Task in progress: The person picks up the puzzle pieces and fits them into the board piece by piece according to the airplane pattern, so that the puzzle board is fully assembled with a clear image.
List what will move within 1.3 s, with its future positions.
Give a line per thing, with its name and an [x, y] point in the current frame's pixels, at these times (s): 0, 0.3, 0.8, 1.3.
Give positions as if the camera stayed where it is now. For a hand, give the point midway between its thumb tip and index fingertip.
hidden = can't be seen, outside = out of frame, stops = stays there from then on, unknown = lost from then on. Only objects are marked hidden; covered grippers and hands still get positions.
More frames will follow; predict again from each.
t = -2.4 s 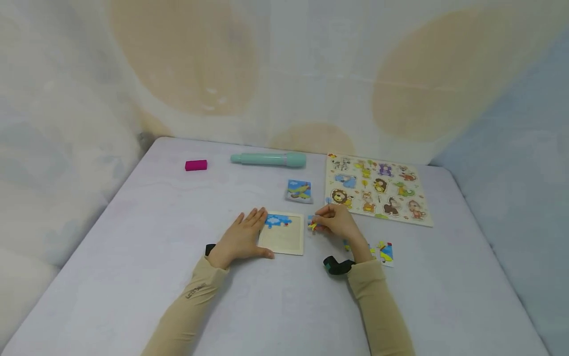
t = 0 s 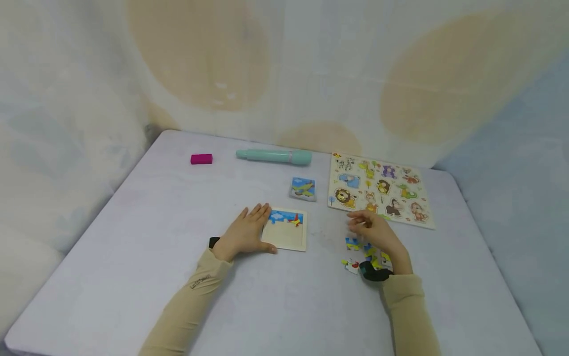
right hand: [348, 222] [353, 240] [354, 244] [353, 237]

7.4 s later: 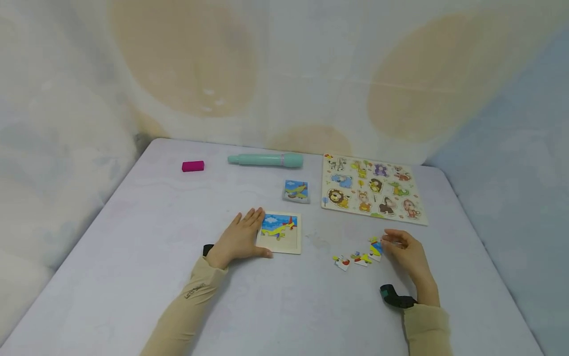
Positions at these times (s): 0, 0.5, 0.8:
blue puzzle piece with yellow stripe: [377, 246] [379, 245] [369, 234]
right hand: [383, 234] [379, 242] [372, 230]

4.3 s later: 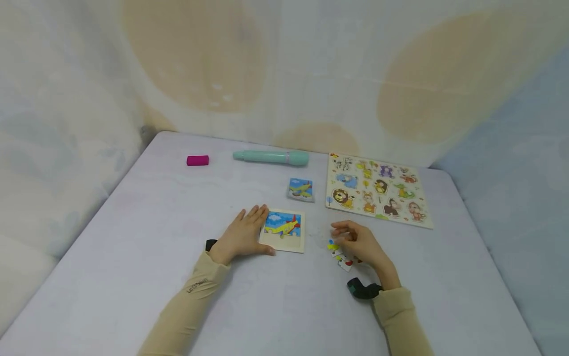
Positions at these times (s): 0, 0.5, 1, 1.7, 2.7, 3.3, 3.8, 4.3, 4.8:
yellow wingtip corner puzzle piece: [333, 246] [336, 247] [336, 247] [337, 248] [318, 231] [293, 238] [294, 238] [294, 239] hidden
right hand: [333, 234] [332, 247] [334, 249] [334, 248] [317, 228] [292, 234] stops

